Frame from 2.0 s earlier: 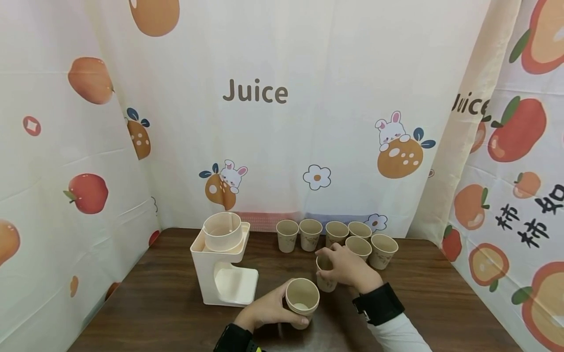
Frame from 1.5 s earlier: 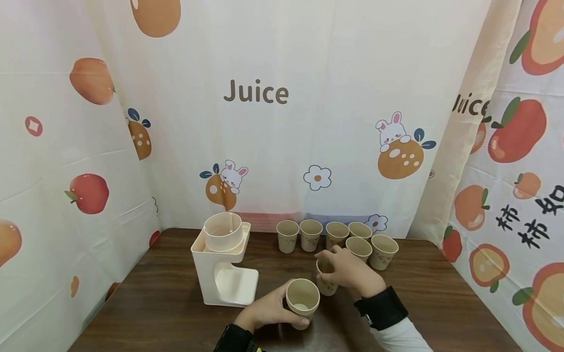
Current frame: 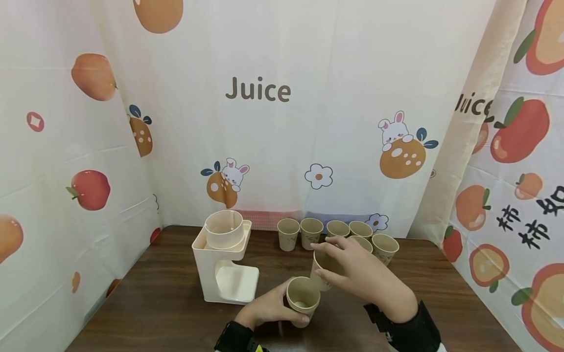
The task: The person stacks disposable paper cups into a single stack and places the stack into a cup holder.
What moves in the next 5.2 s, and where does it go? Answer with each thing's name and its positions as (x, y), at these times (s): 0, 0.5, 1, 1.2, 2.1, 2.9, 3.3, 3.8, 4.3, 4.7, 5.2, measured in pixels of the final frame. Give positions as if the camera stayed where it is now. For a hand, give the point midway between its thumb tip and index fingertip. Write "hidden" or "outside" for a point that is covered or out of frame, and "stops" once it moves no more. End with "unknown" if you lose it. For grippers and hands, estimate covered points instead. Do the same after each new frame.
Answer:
brown paper cup: (324, 270) (314, 278) (307, 284) (306, 285) (301, 295) stops
right hand: (315, 262) (303, 273) (295, 281) (295, 283) (290, 295) (290, 296) (298, 286) (312, 276) (334, 259) (350, 248) (351, 243)

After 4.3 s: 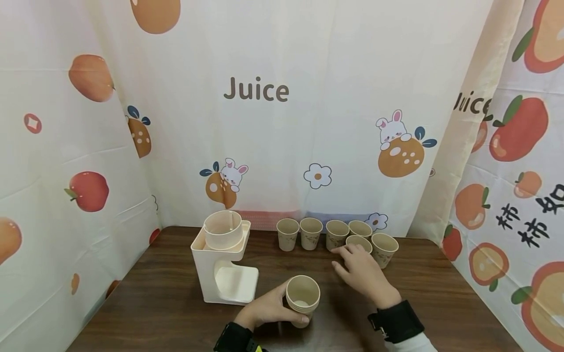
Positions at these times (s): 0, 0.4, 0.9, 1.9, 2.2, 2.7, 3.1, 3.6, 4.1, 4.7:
brown paper cup: (359, 244) (354, 250) (353, 253) (351, 258) (349, 261) (346, 272) (345, 274) (345, 277) (343, 275) (338, 270)
right hand: (334, 259) (349, 248) (350, 243) (346, 248) (343, 253) (338, 264) (336, 267) (335, 270) (332, 267) (328, 261)

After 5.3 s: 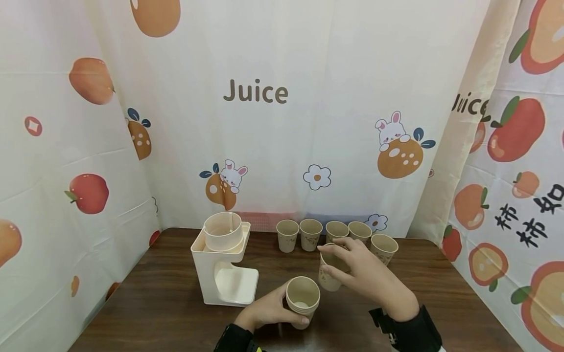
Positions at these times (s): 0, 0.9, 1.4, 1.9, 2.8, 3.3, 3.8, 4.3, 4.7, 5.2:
brown paper cup: (332, 270) (315, 275) (306, 280) (304, 285) (301, 294) stops
right hand: (322, 261) (304, 272) (294, 279) (292, 285) (290, 298) (290, 299) (297, 294) (318, 282) (333, 278) (358, 261)

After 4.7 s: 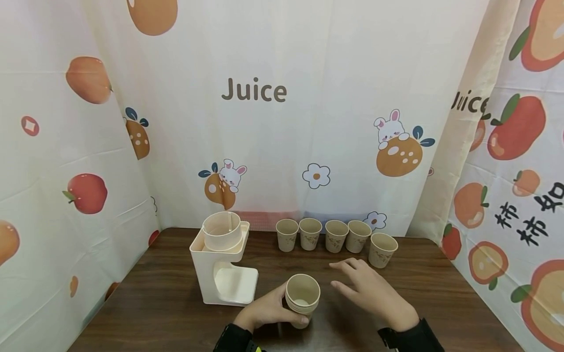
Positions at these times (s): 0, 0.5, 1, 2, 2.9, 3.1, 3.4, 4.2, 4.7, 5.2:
brown paper cup: (382, 250) (382, 250) (382, 250) (376, 250) (375, 254) (375, 256) (373, 257) (360, 253) (348, 253) (332, 255)
right hand: (332, 277) (357, 260) (369, 250) (372, 238) (371, 243) (370, 244) (369, 246) (356, 243) (343, 241) (330, 245)

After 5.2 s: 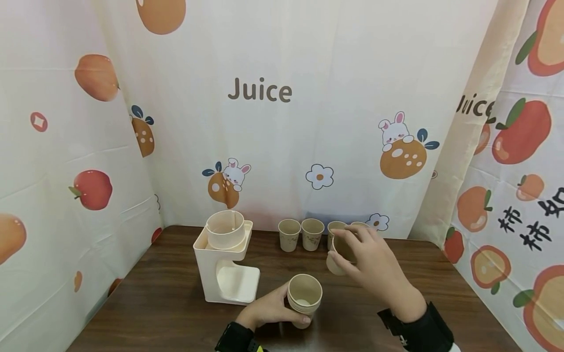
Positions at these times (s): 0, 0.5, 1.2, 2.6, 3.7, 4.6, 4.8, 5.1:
brown paper cup: (340, 255) (323, 263) (308, 281) (300, 292) stops
right hand: (333, 245) (314, 255) (297, 274) (288, 294) (294, 286) (310, 262) (307, 258) (301, 251)

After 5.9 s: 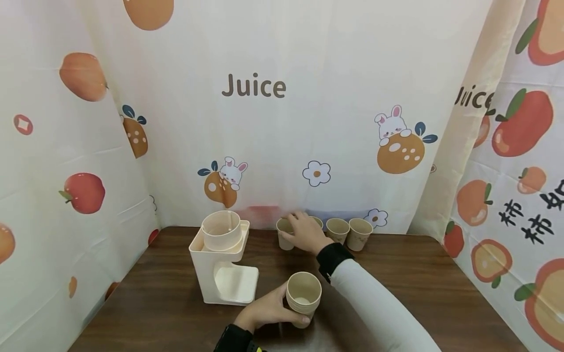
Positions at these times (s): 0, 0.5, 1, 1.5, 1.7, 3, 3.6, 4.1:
brown paper cup: (285, 234) (285, 234) (285, 235) (286, 238) (285, 239) (293, 246) (306, 250) (316, 248)
right hand: (281, 227) (277, 224) (274, 227) (275, 232) (275, 233) (283, 241) (297, 246) (307, 244)

